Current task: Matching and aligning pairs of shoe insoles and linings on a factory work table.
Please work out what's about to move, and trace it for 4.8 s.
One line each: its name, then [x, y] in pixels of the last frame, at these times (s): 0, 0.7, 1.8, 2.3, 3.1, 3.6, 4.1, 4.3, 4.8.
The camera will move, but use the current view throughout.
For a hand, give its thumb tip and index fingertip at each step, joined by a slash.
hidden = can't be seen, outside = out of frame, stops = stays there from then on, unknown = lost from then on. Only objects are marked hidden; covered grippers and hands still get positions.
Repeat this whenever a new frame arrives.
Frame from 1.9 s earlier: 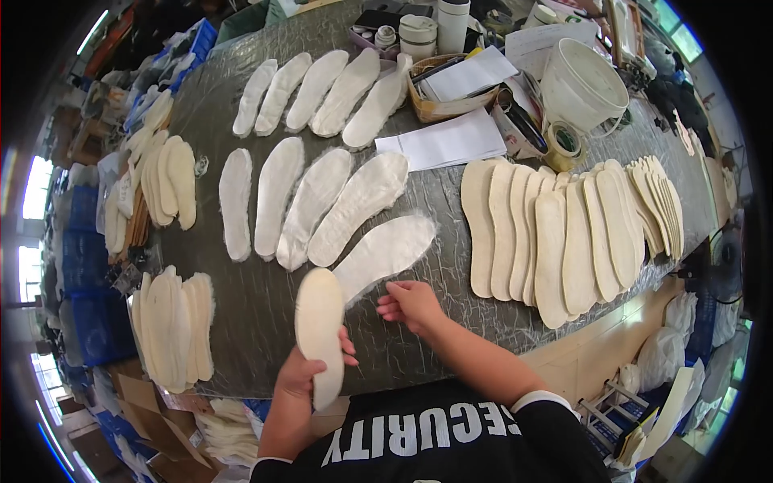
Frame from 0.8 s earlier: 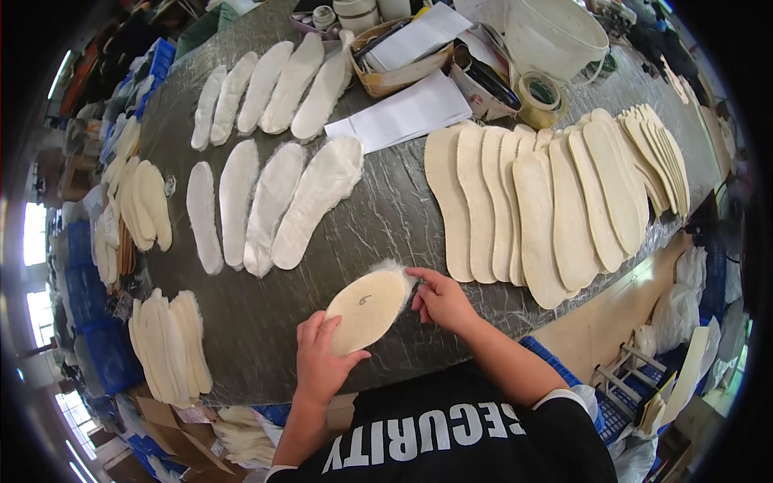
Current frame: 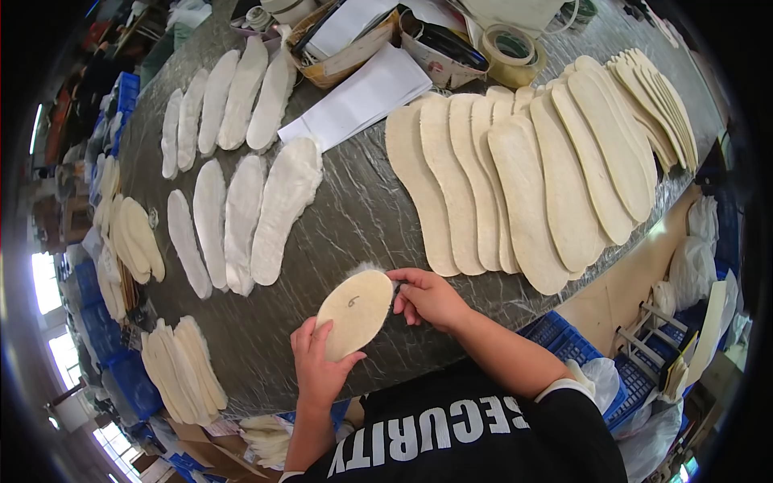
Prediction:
beige insole marked 6: [350, 318] [350, 319] [351, 316] [350, 327] [344, 329] [344, 330] [345, 317] [334, 323] [335, 323]
white furry insole lining: [372, 272] [373, 272] [369, 269] [335, 302] [328, 310] [327, 314] [303, 328] stops
left hand: [361, 360]/[329, 326] [360, 358]/[329, 323] [364, 354]/[336, 318] [351, 356]/[323, 328] [317, 348]/[312, 345] [318, 343]/[316, 341] [311, 351]/[311, 345] [297, 346]/[303, 339] [320, 333]/[326, 333]
right hand: [400, 289]/[384, 281] [399, 290]/[383, 281] [390, 320]/[386, 279] [391, 337]/[349, 304] [394, 348]/[345, 282] [381, 348]/[331, 296] [333, 352]/[303, 331] [324, 330]/[315, 326] [324, 320]/[324, 315]

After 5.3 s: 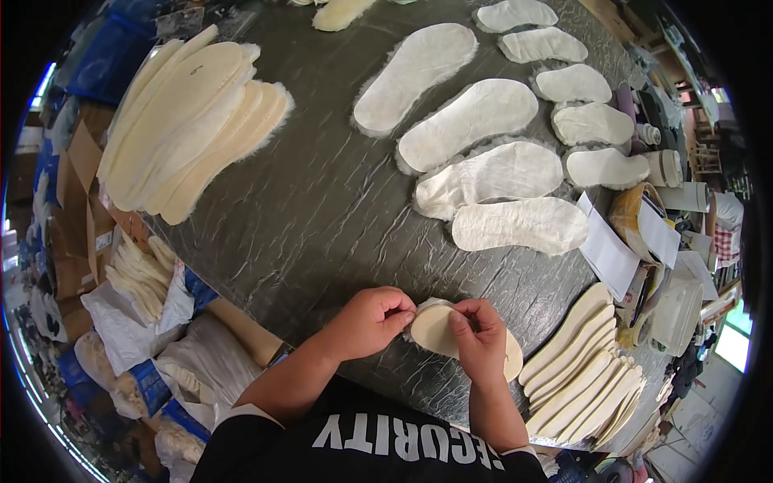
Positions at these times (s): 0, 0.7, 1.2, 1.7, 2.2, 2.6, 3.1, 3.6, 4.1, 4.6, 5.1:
beige insole marked 6: [459, 334] [461, 335] [465, 336] [461, 337] [455, 339] [453, 339] [456, 354] [450, 367] [427, 345] [443, 357] [430, 358]
white furry insole lining: [432, 303] [433, 304] [436, 304] [443, 310] [444, 310] [439, 310] [467, 372] [460, 384] [442, 358] [456, 376] [444, 383]
left hand: [411, 318]/[411, 317] [415, 320]/[415, 321] [415, 319]/[416, 318] [410, 325]/[411, 315] [395, 317]/[394, 311] [397, 314]/[393, 312] [421, 363]/[445, 338] [412, 355]/[425, 345] [389, 329]/[387, 320] [421, 367]/[434, 358] [417, 363]/[425, 360]
right hand: [449, 317]/[452, 314] [453, 313]/[456, 310] [452, 314]/[455, 312] [446, 325]/[456, 313] [440, 331]/[447, 315] [438, 326]/[444, 320] [440, 312]/[431, 319] [429, 325]/[415, 326] [440, 391]/[441, 355] [449, 376]/[439, 356] [435, 371]/[424, 364]

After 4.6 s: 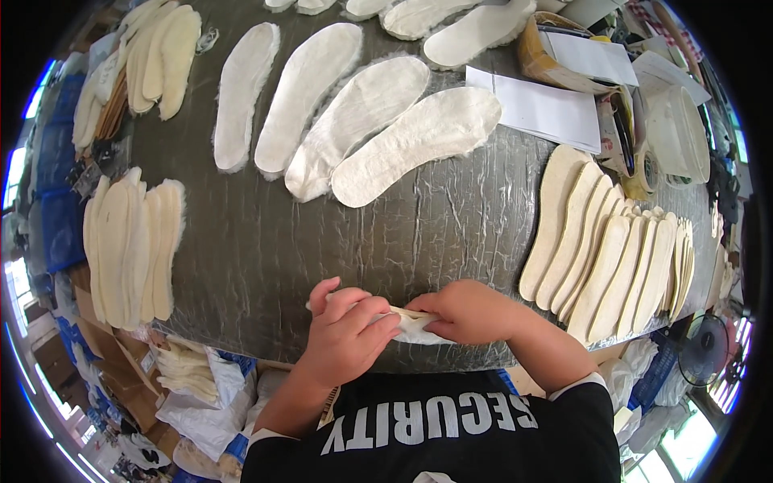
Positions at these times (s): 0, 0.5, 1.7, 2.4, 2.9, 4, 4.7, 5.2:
beige insole marked 6: [411, 315] [404, 321] [402, 340] [405, 350] [402, 349] [419, 345] [436, 306] [433, 302]
white furry insole lining: [413, 333] [410, 345] [406, 361] [406, 364] [402, 361] [418, 354] hidden hidden
left hand: [391, 334]/[391, 322] [389, 333]/[393, 326] [387, 342]/[388, 342] [390, 353]/[387, 352] [388, 354]/[391, 340] [394, 351]/[401, 345] [422, 354]/[414, 325] [430, 328]/[414, 274]
right hand: [429, 331]/[412, 314] [418, 330]/[408, 328] [410, 347]/[405, 341] [416, 364]/[414, 349] [419, 363]/[413, 349] [448, 360]/[446, 341] [451, 359]/[460, 334] [421, 340]/[459, 277]

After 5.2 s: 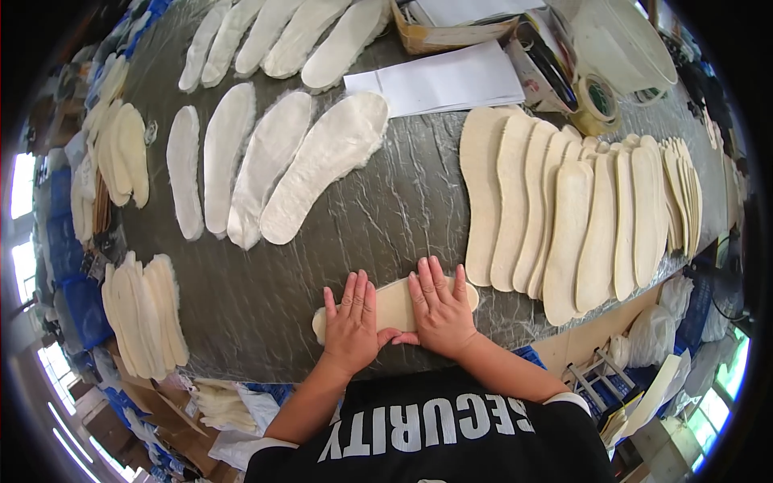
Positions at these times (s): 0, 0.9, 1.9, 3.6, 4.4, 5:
beige insole marked 6: [394, 305] [376, 286] [446, 374] [439, 394] [434, 388] [431, 388]
white furry insole lining: hidden [343, 277] [445, 392] [439, 404] [437, 403] [432, 397]
left hand: [398, 331]/[367, 284] [385, 340]/[375, 318] [424, 395]/[428, 395] [432, 406]/[429, 404] [418, 400]/[420, 399] [416, 396]/[413, 396]
right hand: [392, 343]/[414, 276] [380, 332]/[381, 262] [431, 371]/[433, 373] [448, 399]/[449, 388] stops

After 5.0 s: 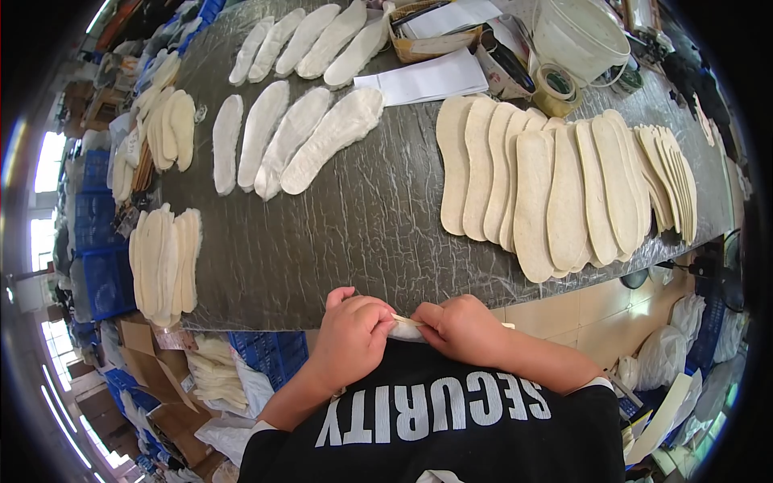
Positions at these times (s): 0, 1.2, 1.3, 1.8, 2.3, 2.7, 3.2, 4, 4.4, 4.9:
beige insole marked 6: [405, 320] [433, 309] [436, 308] hidden hidden hidden hidden hidden hidden hidden
white furry insole lining: [405, 331] [430, 310] [435, 318] [410, 294] [391, 249] [395, 265] [383, 270] [143, 270] [139, 274] hidden
left hand: [389, 325]/[386, 323] [404, 328]/[411, 297] [389, 321]/[402, 301] [395, 309]/[403, 307] [391, 286]/[376, 253] [400, 293]/[372, 253] [383, 304]/[361, 291] [163, 309]/[158, 299] [182, 279]/[173, 273] [481, 223]/[478, 230]
right hand: [420, 332]/[426, 324] [409, 281]/[410, 286] [402, 298]/[401, 303] [407, 271]/[409, 276] [415, 252]/[416, 239] [372, 246]/[367, 209] [382, 252]/[374, 214] [473, 239]/[483, 198] [481, 227]/[477, 216] [477, 237]/[481, 227]

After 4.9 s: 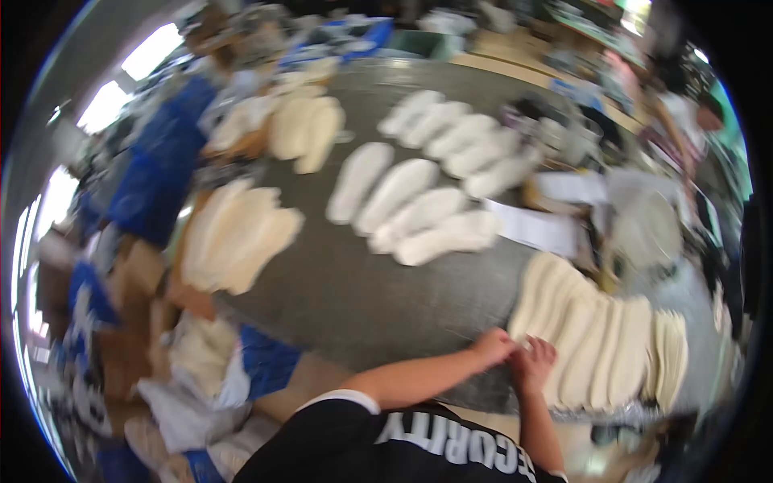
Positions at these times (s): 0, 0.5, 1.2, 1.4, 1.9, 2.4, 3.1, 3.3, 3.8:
beige insole marked 6: [623, 345] [623, 345] [636, 342] [649, 333] [412, 354] [405, 357] [403, 358] [401, 362] [390, 369]
white furry insole lining: [448, 237] [448, 237] [448, 237] [448, 237] [448, 237] [446, 232] [383, 288] stops
left hand: [517, 346]/[512, 351] [483, 333]/[485, 336] [469, 341]/[468, 345] [471, 337]/[471, 340] [344, 305]/[346, 302] [402, 250]/[403, 251] [314, 328]/[322, 325] [307, 333]/[311, 329] [366, 397]/[388, 381]
right hand: [510, 356]/[516, 350] [529, 394]/[557, 365] [639, 385]/[641, 377] [650, 355]/[652, 348] [468, 370]/[456, 357] [460, 377]/[455, 362] [449, 323]/[457, 313] [446, 361]/[450, 348] [423, 362]/[420, 351]

